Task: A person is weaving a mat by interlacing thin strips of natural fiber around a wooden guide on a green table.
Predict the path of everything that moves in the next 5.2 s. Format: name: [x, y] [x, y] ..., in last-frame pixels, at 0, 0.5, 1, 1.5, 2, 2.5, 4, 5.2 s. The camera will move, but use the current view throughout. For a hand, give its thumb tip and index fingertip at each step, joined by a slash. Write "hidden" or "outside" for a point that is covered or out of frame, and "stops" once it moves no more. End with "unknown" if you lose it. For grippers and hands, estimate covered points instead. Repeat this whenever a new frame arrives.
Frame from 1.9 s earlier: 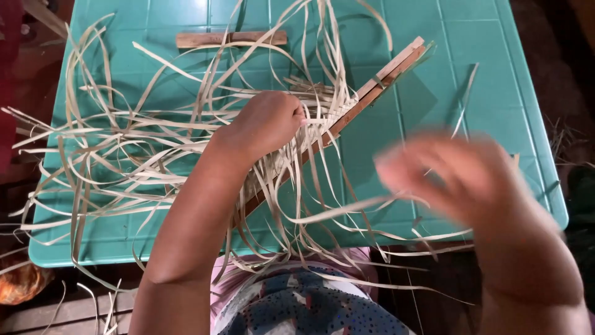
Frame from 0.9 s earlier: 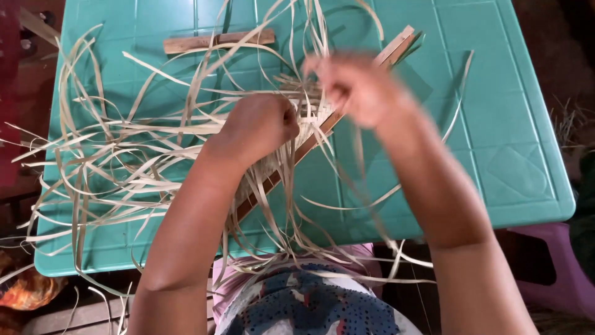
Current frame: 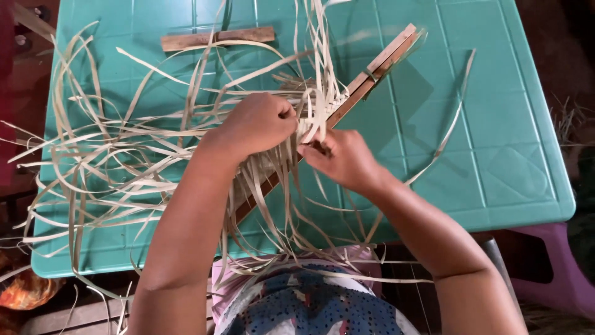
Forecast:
left hand: [292, 116]/[275, 133] [296, 116]/[281, 129] [293, 117]/[282, 129] [299, 118]/[287, 130] [307, 119]/[284, 124] [308, 111]/[287, 125] [310, 120]/[299, 118] [307, 116]/[288, 127]
right hand: [302, 150]/[304, 146] [318, 137]/[327, 149] [320, 76]/[322, 85] [308, 106]/[312, 106] [311, 146]/[318, 143] [320, 137]/[323, 143] [321, 123]/[322, 115] [332, 103]/[342, 90]

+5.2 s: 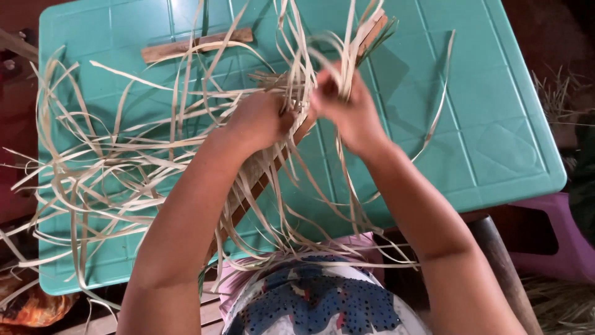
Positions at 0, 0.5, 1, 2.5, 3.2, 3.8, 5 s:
left hand: [291, 114]/[273, 126] [295, 115]/[274, 126] [298, 115]/[281, 126] [300, 120]/[289, 111] [303, 134]/[296, 134] [280, 125]/[276, 130] [286, 158]/[316, 166]
right hand: [311, 98]/[320, 85] [415, 98]/[421, 72] [458, 98]/[477, 73] [329, 122]/[324, 116] [302, 107]/[307, 106] [198, 115]/[176, 93] [328, 58]/[329, 44]

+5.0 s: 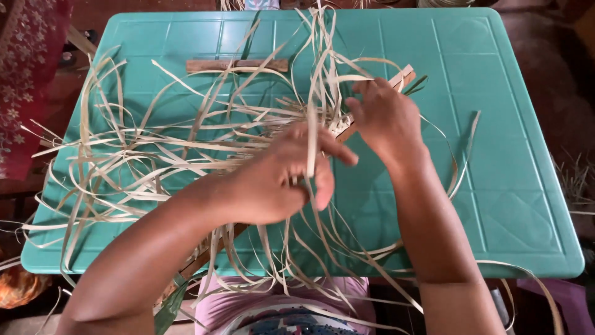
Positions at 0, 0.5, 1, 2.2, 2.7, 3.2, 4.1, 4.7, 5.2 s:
left hand: [296, 178]/[324, 190] [278, 224]/[274, 238] [306, 124]/[310, 98] [295, 136]/[288, 146] [293, 136]/[288, 141] [296, 135]/[292, 144] [295, 133]/[280, 147] [302, 133]/[289, 149] [301, 141]/[292, 145]
right hand: [352, 97]/[356, 86] [298, 167]/[285, 181] [345, 126]/[333, 123] [313, 127]/[316, 122] [302, 134]/[317, 127] [301, 151]/[305, 150] [373, 290]/[345, 268] [309, 171]/[312, 183] [321, 96]/[317, 106]

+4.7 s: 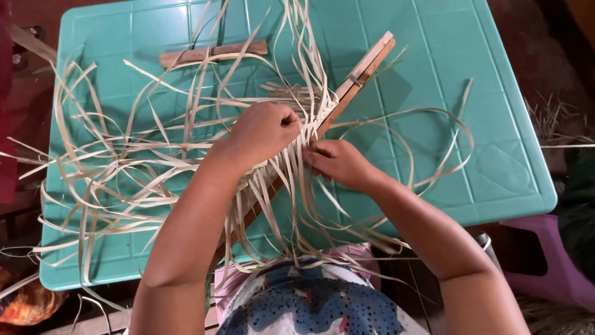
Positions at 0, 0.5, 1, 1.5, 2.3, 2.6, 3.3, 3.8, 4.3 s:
left hand: [296, 120]/[285, 138] [294, 127]/[285, 132] [296, 125]/[296, 126] [299, 123]/[295, 133] [300, 113]/[286, 129] [303, 116]/[287, 129] [302, 124]/[291, 133] stops
right hand: [306, 155]/[310, 166] [310, 81]/[307, 92] [309, 114]/[322, 119] [311, 134]/[318, 134] [308, 152]/[323, 165] [316, 149]/[319, 149] [314, 97]/[322, 107] [309, 150]/[320, 156] [334, 133]/[332, 131]

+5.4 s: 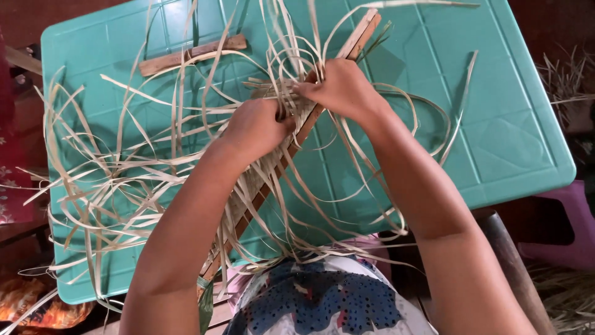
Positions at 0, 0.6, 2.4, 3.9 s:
left hand: [291, 122]/[272, 131] [292, 115]/[276, 129] [293, 122]/[271, 126] [270, 110]/[272, 105]
right hand: [295, 89]/[324, 98] [308, 141]/[319, 135] unknown

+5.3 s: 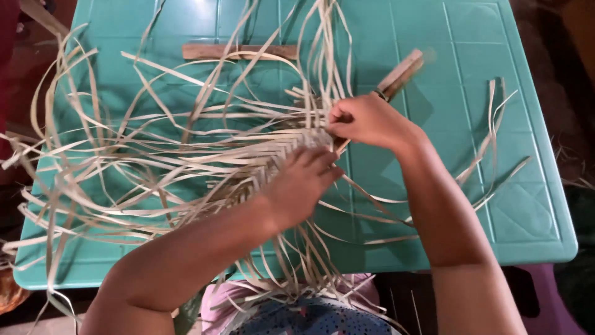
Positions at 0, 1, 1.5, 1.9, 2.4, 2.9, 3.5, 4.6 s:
woven fiber mat on long wooden guide: [277, 163] [291, 181] [299, 178] [317, 182] [331, 188] [328, 193] [309, 191] [305, 190]
left hand: [323, 181]/[340, 171] [337, 149]/[338, 134] [343, 130]/[336, 123] [298, 129]/[305, 120] [232, 41]/[204, 7] [345, 193]/[359, 191] [334, 155]/[326, 157] [331, 159]/[328, 161]
right hand: [330, 130]/[332, 126] [361, 115]/[357, 109] [361, 142]/[363, 118] [379, 171]/[381, 150] [352, 166]/[348, 153] [229, 73]/[282, 80] [370, 155]/[372, 150] [362, 155]/[365, 148]

